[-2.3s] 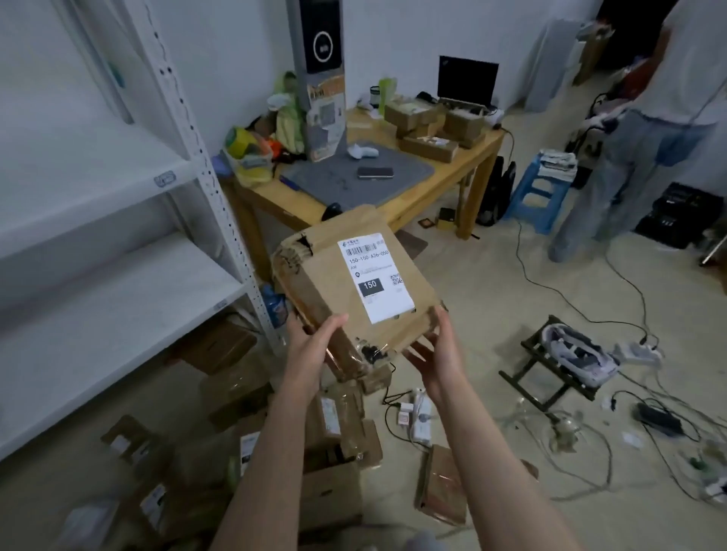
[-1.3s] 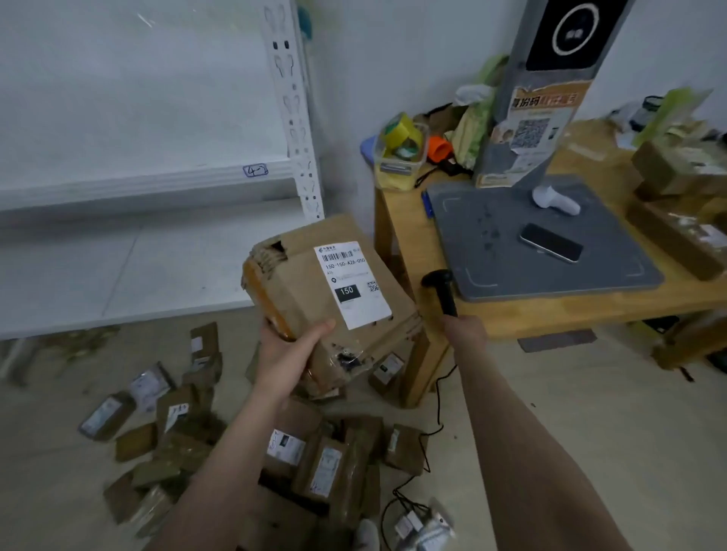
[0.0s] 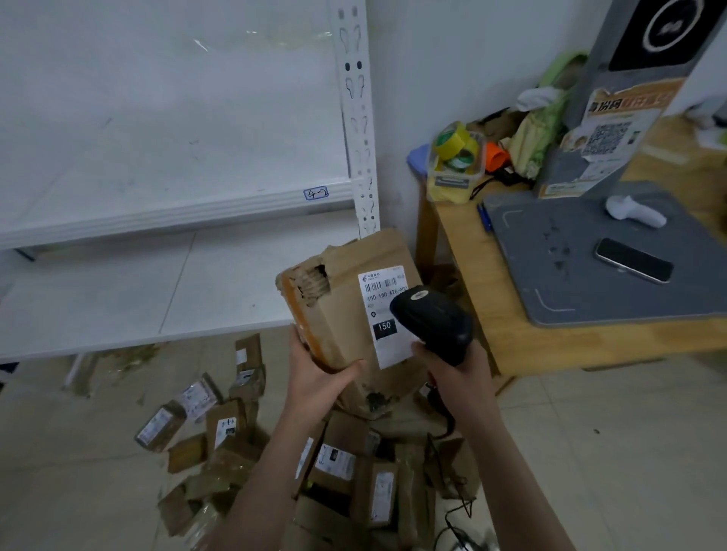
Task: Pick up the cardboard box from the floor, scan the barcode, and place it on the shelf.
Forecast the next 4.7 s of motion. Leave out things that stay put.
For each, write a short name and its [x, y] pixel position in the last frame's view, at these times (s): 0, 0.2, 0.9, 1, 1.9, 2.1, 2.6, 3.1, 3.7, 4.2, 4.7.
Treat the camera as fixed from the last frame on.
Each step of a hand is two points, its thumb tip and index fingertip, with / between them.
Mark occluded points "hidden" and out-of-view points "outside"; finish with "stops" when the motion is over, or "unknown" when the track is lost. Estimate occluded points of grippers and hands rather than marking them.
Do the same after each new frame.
torn cardboard box with 150 label: [354, 318] [356, 323] [351, 344] [351, 347] [390, 361] [390, 350] [422, 313] [413, 310] [288, 360] outside outside
black corded barcode scanner: [436, 327] [424, 334] [431, 370] [429, 376] [522, 372] [542, 344] [516, 311] [512, 308] [507, 344] hidden hidden
left hand: [373, 362]/[316, 314] [379, 380]/[311, 313] [377, 410]/[309, 337] [376, 417]/[310, 336] [419, 412]/[339, 349] [403, 385]/[345, 357] [429, 338]/[390, 332] [414, 336]/[386, 329] [284, 395]/[264, 384] outside outside
right hand: [415, 346]/[421, 333] [401, 350]/[409, 341] [409, 387]/[414, 384] [408, 392]/[415, 407] [500, 390]/[523, 380] [525, 361]/[545, 358] [517, 332]/[527, 321] [508, 326]/[538, 315] [354, 340]/[351, 331] outside/[19, 540] outside

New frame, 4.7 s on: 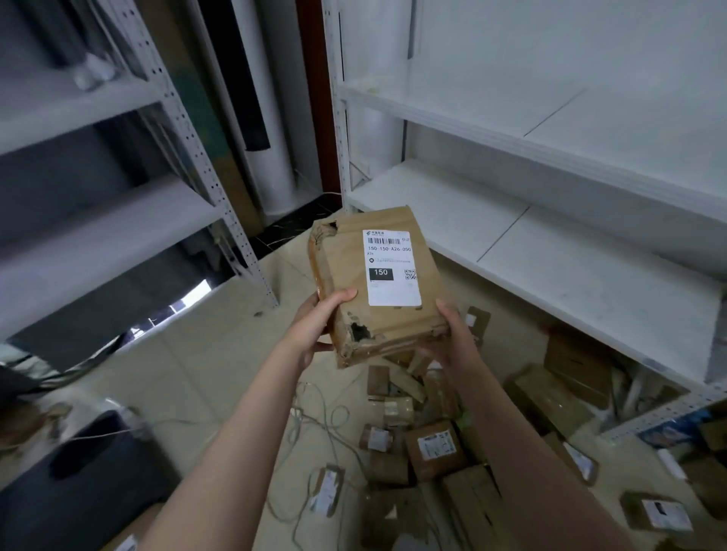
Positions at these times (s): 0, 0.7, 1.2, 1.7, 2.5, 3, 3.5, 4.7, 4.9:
torn cardboard box with 150 label: [377, 284] [458, 178] [443, 74] [399, 52] [385, 59] [388, 56] [385, 51] [394, 53] [394, 53]
left hand: [356, 288]/[345, 290] [436, 176]/[418, 190] [416, 61]/[420, 83] [377, 35]/[370, 52] [381, 52]/[371, 40] [395, 50]/[383, 45] [384, 46]/[378, 36] [442, 150]/[445, 137] [468, 212]/[477, 201]
right hand: [431, 296]/[425, 299] [514, 200]/[504, 203] [487, 85]/[479, 91] [424, 45]/[423, 69] [396, 61]/[412, 62] [401, 50]/[413, 41] [388, 48]/[399, 35] [462, 171]/[456, 167] [499, 238]/[495, 238]

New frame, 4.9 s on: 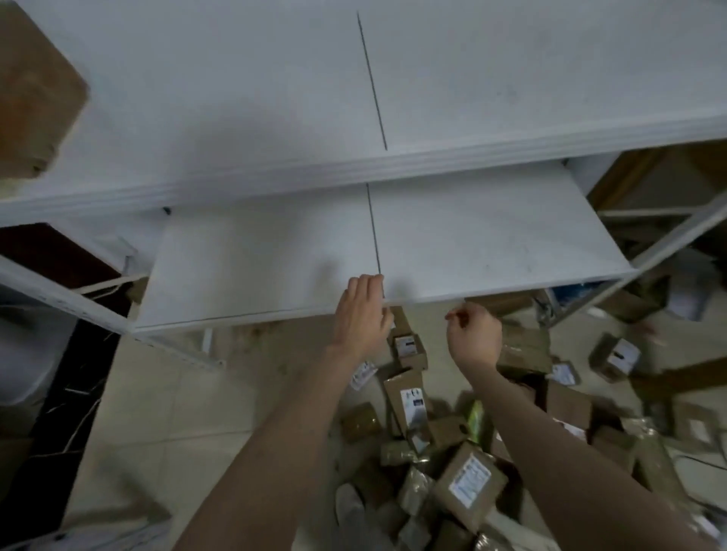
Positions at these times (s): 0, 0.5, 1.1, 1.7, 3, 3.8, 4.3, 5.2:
small cardboard box with 070 label marked 4-2-6: [443, 433] [443, 433] [443, 433] [443, 433] outside outside outside outside
left hand: [386, 306]/[381, 277] [469, 414]/[459, 387] [455, 451]/[445, 415] [455, 446]/[451, 418] outside outside outside outside
right hand: [457, 317]/[447, 316] [524, 427]/[519, 426] [508, 455]/[506, 447] [515, 453]/[515, 449] outside unknown

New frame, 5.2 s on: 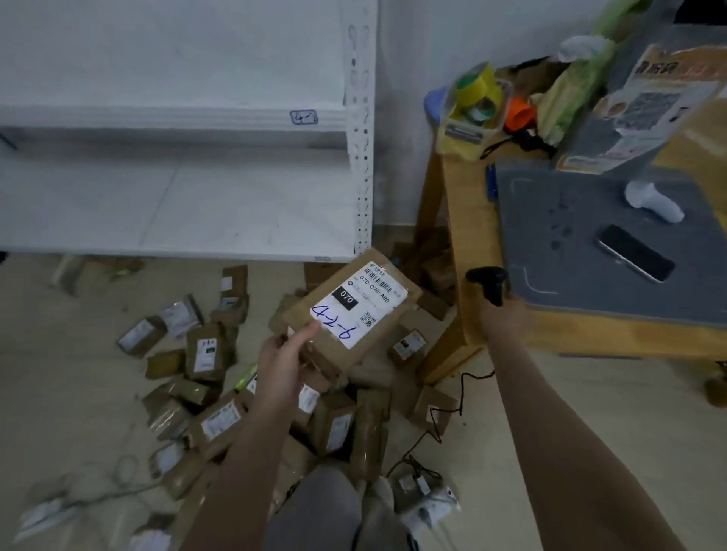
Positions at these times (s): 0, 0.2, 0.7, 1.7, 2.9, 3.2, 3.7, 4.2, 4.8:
small cardboard box with 070 label marked 4-2-6: [352, 310] [311, 312] [326, 316] [295, 328] [313, 348] [328, 330] [337, 310] [344, 303] [349, 308]
black corded barcode scanner: [491, 284] [490, 285] [484, 281] [432, 301] [409, 323] [409, 321] [410, 311] [411, 314] [404, 316]
left hand: [319, 326]/[320, 322] [279, 331]/[281, 333] [296, 329]/[282, 330] [268, 363]/[257, 350] [302, 379]/[280, 357] [323, 362]/[294, 346] [334, 364]/[299, 327] [364, 363]/[314, 336] [379, 373]/[325, 348]
right hand: [484, 295]/[493, 300] [480, 301]/[495, 293] [473, 305]/[474, 295] [411, 327]/[420, 313] [390, 345]/[389, 337] [389, 340]/[391, 335] [390, 329]/[402, 344] [390, 330]/[398, 353] [385, 335]/[397, 359]

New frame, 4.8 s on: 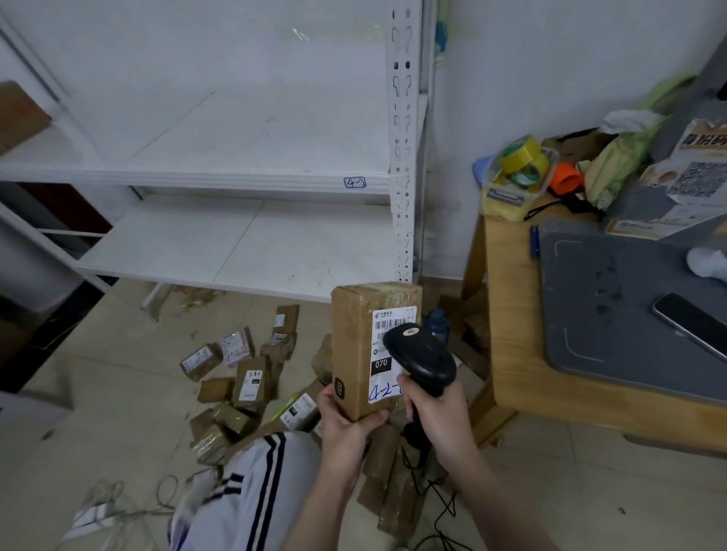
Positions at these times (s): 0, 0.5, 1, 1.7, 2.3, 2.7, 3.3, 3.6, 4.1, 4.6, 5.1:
small cardboard box with 070 label marked 4-2-6: [376, 349] [358, 345] [383, 351] [379, 342] [341, 365] [306, 383] [91, 499] outside outside outside outside
black corded barcode scanner: [423, 361] [397, 367] [451, 363] [546, 363] [530, 358] [527, 364] hidden hidden hidden hidden hidden
left hand: [393, 413]/[349, 383] [379, 412]/[336, 383] [400, 417]/[356, 384] [405, 402]/[358, 375] [351, 424]/[322, 398] [315, 443]/[284, 415] outside outside outside outside outside
right hand: [402, 377]/[410, 402] [373, 384]/[377, 396] [422, 374]/[423, 390] [518, 381]/[530, 372] [524, 385]/[560, 376] [508, 395]/[553, 396] [102, 497]/[122, 469] outside outside outside outside

